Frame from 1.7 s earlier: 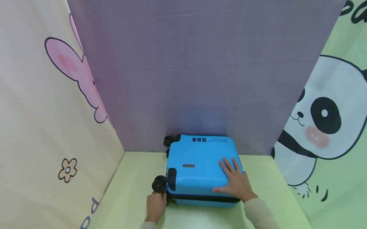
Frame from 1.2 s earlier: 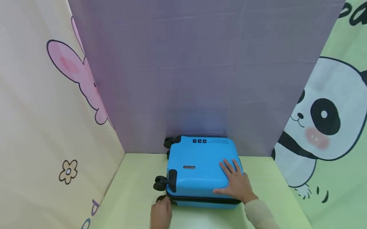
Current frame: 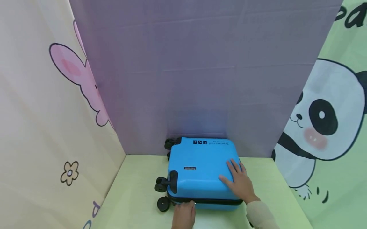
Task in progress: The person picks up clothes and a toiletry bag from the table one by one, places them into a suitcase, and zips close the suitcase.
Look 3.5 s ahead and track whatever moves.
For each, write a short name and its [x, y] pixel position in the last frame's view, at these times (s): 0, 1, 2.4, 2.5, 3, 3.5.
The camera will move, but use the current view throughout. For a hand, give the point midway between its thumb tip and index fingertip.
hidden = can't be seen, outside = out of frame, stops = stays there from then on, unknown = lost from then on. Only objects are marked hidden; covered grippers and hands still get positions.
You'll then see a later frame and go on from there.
blue hard-shell suitcase: [204, 172] [206, 173] [203, 183] [203, 183] [203, 182] hidden
left hand: [195, 208] [194, 211] [194, 223] stops
right hand: [225, 168] [246, 183] [242, 203] [246, 195] [241, 159] unknown

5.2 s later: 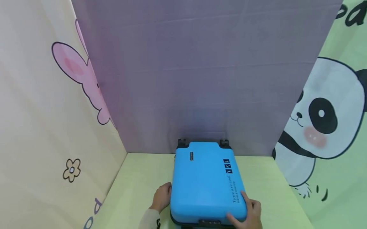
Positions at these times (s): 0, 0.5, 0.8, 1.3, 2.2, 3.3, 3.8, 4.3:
left hand: [173, 190] [172, 187] [172, 187] [172, 189] [170, 198] [169, 219] unknown
right hand: [235, 201] [230, 199] [225, 199] [226, 193] [222, 174] stops

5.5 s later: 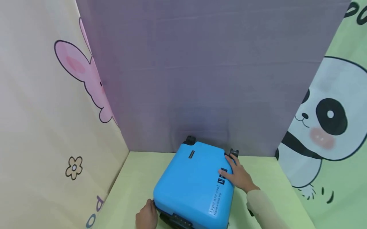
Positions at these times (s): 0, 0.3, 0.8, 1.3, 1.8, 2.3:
blue hard-shell suitcase: [197, 184] [197, 185] [200, 186] [207, 187] [207, 186] hidden
left hand: [154, 205] [154, 205] [157, 192] [163, 180] [165, 175] unknown
right hand: [224, 164] [226, 160] [237, 170] [247, 189] [247, 192] unknown

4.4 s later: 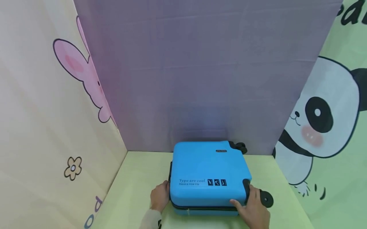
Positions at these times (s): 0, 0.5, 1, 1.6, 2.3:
left hand: [169, 187] [170, 197] [173, 208] [185, 216] unknown

